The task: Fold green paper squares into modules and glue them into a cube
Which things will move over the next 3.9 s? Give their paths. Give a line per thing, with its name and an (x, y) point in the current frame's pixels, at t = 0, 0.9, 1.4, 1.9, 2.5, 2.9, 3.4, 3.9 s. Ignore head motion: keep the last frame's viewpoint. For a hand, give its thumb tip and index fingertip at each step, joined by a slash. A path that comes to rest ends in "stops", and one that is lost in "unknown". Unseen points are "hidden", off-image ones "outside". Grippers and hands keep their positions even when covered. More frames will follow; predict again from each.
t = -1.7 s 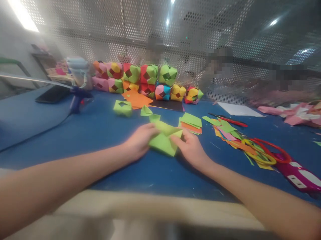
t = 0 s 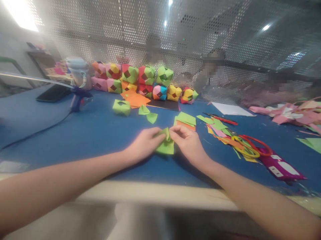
green paper square: (166, 142) (166, 143) (166, 142) (164, 136) (163, 135) (164, 141) (164, 141) (162, 143)
left hand: (166, 135)/(161, 143) (164, 136)/(165, 139) (161, 140)/(163, 140) (161, 129)/(163, 129) (163, 130)/(163, 128) (163, 135)/(165, 137) (161, 136)/(166, 137) (161, 136)/(164, 137)
right hand: (169, 132)/(169, 135) (167, 136)/(167, 137) (166, 136)/(166, 137) (169, 131)/(171, 132) (169, 134)/(170, 133) (169, 135)/(169, 136) (171, 137)/(164, 139) (165, 139)/(164, 137)

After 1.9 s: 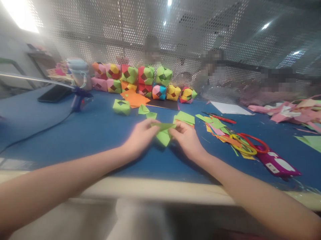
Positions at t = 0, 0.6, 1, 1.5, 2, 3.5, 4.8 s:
green paper square: (164, 134) (163, 133) (164, 139) stops
left hand: (160, 128)/(162, 127) (162, 128)/(162, 126) (162, 133)/(164, 135) (160, 135)/(165, 135) (160, 134)/(163, 136) (164, 136)/(166, 136) (163, 135)/(163, 137)
right hand: (168, 130)/(170, 130) (168, 132)/(169, 132) (168, 134)/(168, 134) (170, 135)/(163, 137) (164, 137)/(163, 136) (167, 134)/(166, 133) (165, 135)/(167, 139)

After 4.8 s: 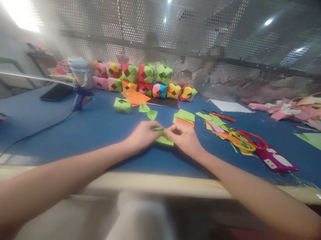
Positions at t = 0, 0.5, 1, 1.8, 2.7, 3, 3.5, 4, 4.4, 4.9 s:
left hand: (163, 132)/(163, 134) (163, 128)/(165, 132) (163, 132)/(163, 135) (164, 133)/(162, 136) (159, 132)/(157, 131) (158, 132)/(158, 131) (159, 132)/(158, 130) (160, 132)/(159, 131) (162, 133)/(162, 133) (161, 133)/(159, 133)
right hand: (165, 132)/(167, 136) (168, 131)/(168, 135) (164, 133)/(165, 137) (166, 132)/(165, 138) (166, 132)/(166, 129) (167, 131)/(171, 131) (166, 129)/(166, 129) (165, 131)/(164, 133) stops

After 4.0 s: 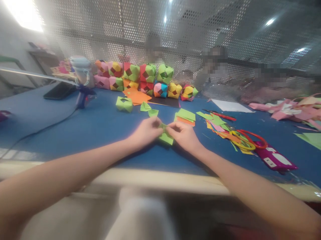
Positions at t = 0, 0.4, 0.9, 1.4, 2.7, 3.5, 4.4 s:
green paper square: (166, 135) (166, 136) (166, 136) (168, 143) (166, 136) (164, 130) (163, 130)
left hand: (161, 131)/(160, 130) (164, 131)/(163, 131) (162, 131)/(160, 131) (163, 136)/(163, 137) (160, 134)/(161, 132) stops

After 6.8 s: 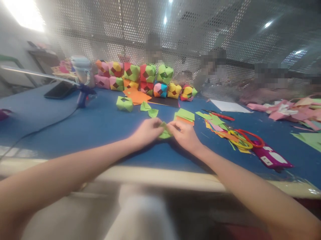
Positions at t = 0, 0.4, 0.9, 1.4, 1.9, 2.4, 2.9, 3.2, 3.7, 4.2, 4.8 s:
green paper square: (165, 131) (164, 132) (165, 136) (163, 132) (164, 129) (165, 132) (164, 126) (164, 128) (161, 125) (143, 108) (124, 84)
left hand: (163, 129)/(162, 131) (162, 130)/(162, 131) (163, 133)/(162, 134) (161, 129)/(162, 129) (159, 128)/(161, 128) (160, 131)/(161, 132) (162, 124)/(160, 126) (163, 128)/(162, 127) (158, 125)/(157, 124) (144, 113)/(144, 111) (125, 89)/(122, 87)
right hand: (168, 126)/(166, 130) (167, 128)/(167, 132) (166, 128)/(167, 133) (166, 128)/(169, 134) (167, 128)/(170, 132) (167, 127)/(166, 129) (166, 127)/(167, 128) (167, 127)/(170, 131) (168, 126)/(169, 131) (169, 127)/(167, 128) (166, 119)/(164, 120)

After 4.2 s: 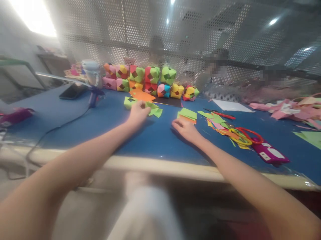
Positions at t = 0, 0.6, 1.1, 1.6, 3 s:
green paper square: (149, 107) (132, 86) (150, 107) (158, 114) (155, 113)
left hand: (150, 111)/(150, 110) (133, 90)/(130, 88) (150, 108)/(148, 107) (157, 113)/(157, 111) (154, 116)/(157, 112)
right hand: (173, 124)/(171, 126) (170, 117)/(168, 118) (161, 112)/(161, 114) (161, 116)/(161, 117) (160, 112)/(157, 113)

